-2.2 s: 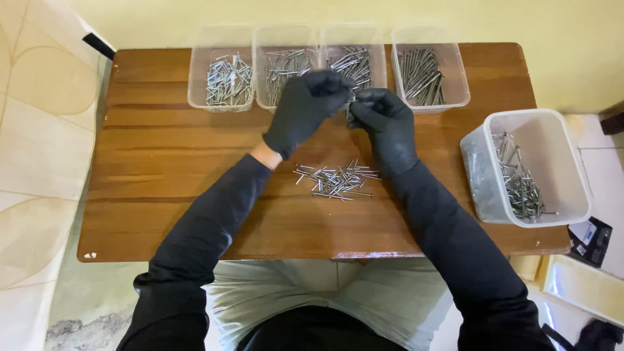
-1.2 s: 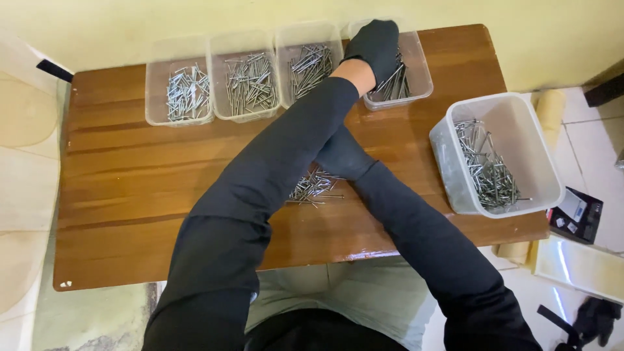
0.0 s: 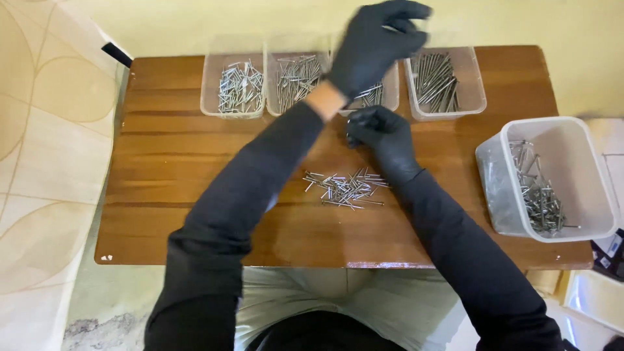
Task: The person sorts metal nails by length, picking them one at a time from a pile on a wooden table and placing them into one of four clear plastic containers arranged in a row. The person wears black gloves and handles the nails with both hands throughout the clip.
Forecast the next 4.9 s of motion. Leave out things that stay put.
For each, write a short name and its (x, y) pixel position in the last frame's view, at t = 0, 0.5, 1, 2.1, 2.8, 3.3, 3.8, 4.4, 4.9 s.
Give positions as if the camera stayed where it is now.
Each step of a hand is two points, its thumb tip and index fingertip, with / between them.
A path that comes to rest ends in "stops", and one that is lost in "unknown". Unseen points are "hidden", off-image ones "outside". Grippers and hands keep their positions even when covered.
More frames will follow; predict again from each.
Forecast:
small bunch of steel nails: hidden hidden hidden hidden hidden (336, 124) (332, 119) (333, 131) (333, 142)
left hand: (419, 42)/(426, 15) (247, 61)/(244, 65) (247, 83)/(249, 79) (302, 113)/(311, 98) (309, 113)/(309, 100) (329, 128)/(329, 113) (327, 127)/(323, 107) (284, 105)/(289, 89) (330, 143)/(333, 128)
right hand: (353, 131)/(354, 119) (348, 140)/(346, 126) (346, 137)/(342, 127) (340, 141)/(336, 126) (333, 179)/(336, 174) (347, 125)/(347, 116) (336, 131)/(338, 116) (346, 171)/(342, 166) (342, 148)/(341, 135)

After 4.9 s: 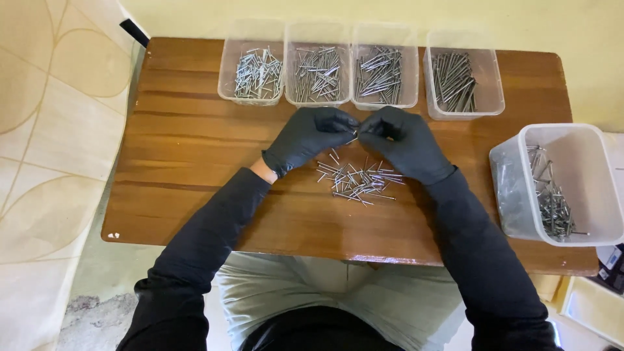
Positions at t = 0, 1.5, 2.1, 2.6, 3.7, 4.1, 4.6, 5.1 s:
small bunch of steel nails: (353, 137) (354, 120) (361, 122) (361, 122) (359, 110) hidden hidden hidden
left hand: (350, 137)/(353, 122) (357, 125)/(356, 106) (281, 73)/(289, 61) (321, 70)/(319, 69) (353, 120)/(356, 102) (308, 72)/(315, 63) (336, 119)/(335, 107) (340, 125)/(342, 109)
right hand: (361, 143)/(361, 130) (356, 134)/(361, 117) (363, 134)/(363, 118) (365, 129)/(363, 118) (360, 124)/(364, 104) (335, 155)/(331, 145) (346, 157)/(341, 150) (346, 158)/(349, 145)

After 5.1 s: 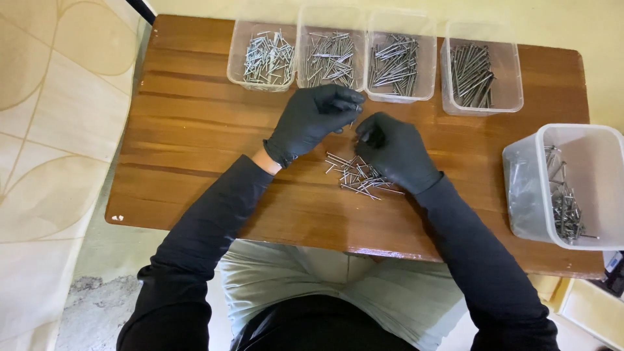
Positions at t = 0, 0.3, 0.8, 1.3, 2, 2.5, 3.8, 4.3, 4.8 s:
medium steel nail: (355, 115) (360, 119) (366, 118) (368, 117) (327, 93) hidden hidden hidden hidden
left hand: (355, 114)/(357, 97) (360, 119)/(361, 103) (365, 116)/(366, 102) (370, 112)/(367, 93) (350, 96)/(347, 83) (362, 101)/(363, 99) (401, 43)/(399, 45) (404, 88)/(404, 65) (389, 91)/(392, 79)
right hand: (359, 148)/(362, 135) (378, 118)/(384, 112) (371, 120)/(381, 108) (373, 122)/(380, 108) (380, 117)/(384, 104) (390, 117)/(391, 101) (382, 120)/(379, 111) (416, 92)/(423, 81) (403, 103)/(411, 91)

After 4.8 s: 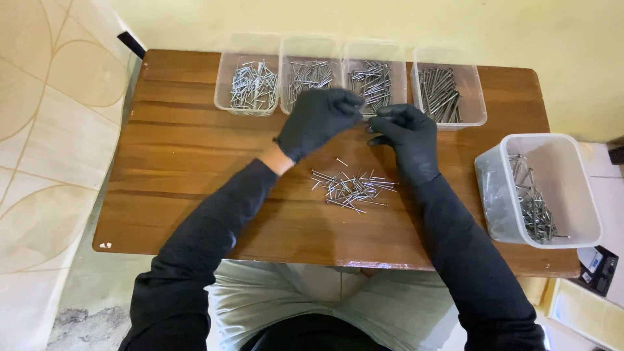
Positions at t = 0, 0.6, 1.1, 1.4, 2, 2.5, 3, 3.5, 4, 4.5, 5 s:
short silver nail: (342, 162) (342, 162) (342, 162) (342, 162) (342, 162) (342, 162) (342, 162) (342, 162) (342, 162) (343, 150) (352, 128)
left hand: (360, 113)/(362, 102) (448, 76)/(448, 68) (460, 65)/(460, 52) (354, 108)/(360, 91) (370, 109)/(378, 81) (322, 44)/(319, 45) (258, 84)/(260, 83) (354, 130)/(352, 120) (334, 115)/(338, 104) (330, 110)/(330, 92) (352, 134)/(349, 119)
right hand: (374, 123)/(381, 112) (359, 152)/(359, 148) (361, 147)/(360, 144) (364, 132)/(368, 120) (370, 128)/(373, 118) (359, 145)/(360, 137) (351, 147)/(351, 139) (364, 127)/(366, 119) (350, 137)/(350, 127) (349, 149)/(349, 145) (357, 129)/(358, 122)

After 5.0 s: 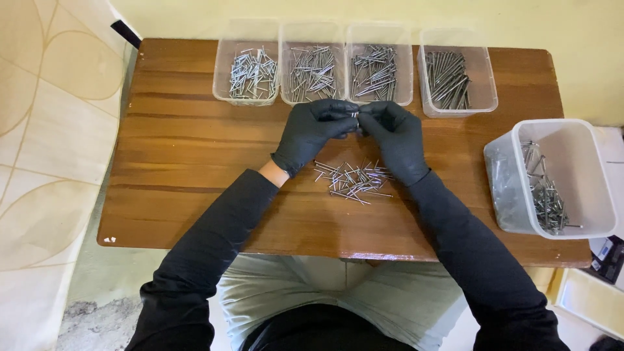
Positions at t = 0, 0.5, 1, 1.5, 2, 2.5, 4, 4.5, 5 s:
medium steel nail: hidden hidden hidden (355, 123) (357, 111) (359, 115) (362, 104) (314, 96) (337, 105)
left hand: (355, 122)/(352, 106) (264, 62)/(264, 48) (330, 110)/(332, 94) (347, 123)/(348, 109) (351, 114)/(350, 100) (307, 89)/(312, 73) (355, 114)/(352, 99) (337, 96)/(334, 82) (340, 103)/(337, 86)
right hand: (360, 117)/(361, 110) (352, 165)/(344, 157) (339, 176)/(345, 166) (360, 133)/(357, 127) (364, 121)/(368, 112) (362, 125)/(362, 120) (357, 125)/(362, 114) (329, 168)/(330, 160) (356, 129)/(358, 124)

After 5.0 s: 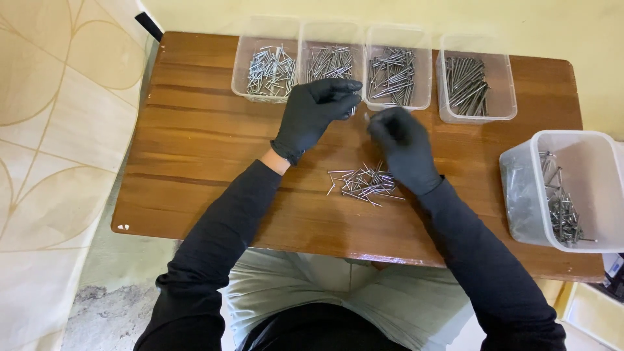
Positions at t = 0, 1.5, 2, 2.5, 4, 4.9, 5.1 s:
medium steel nail: (368, 118) (371, 127) (392, 111) (370, 112) (357, 99) (418, 60) (411, 63)
left hand: (358, 101)/(355, 84) (402, 48)/(399, 49) (386, 87)/(397, 65) (377, 107)/(372, 90) (357, 101)/(362, 76) (413, 57)/(420, 48) (408, 70)/(417, 59)
right hand: (371, 128)/(373, 123) (372, 135)/(373, 115) (393, 113)/(402, 100) (371, 123)/(378, 108) (375, 140)/(372, 137) (358, 151)/(366, 139) (392, 117)/(392, 115)

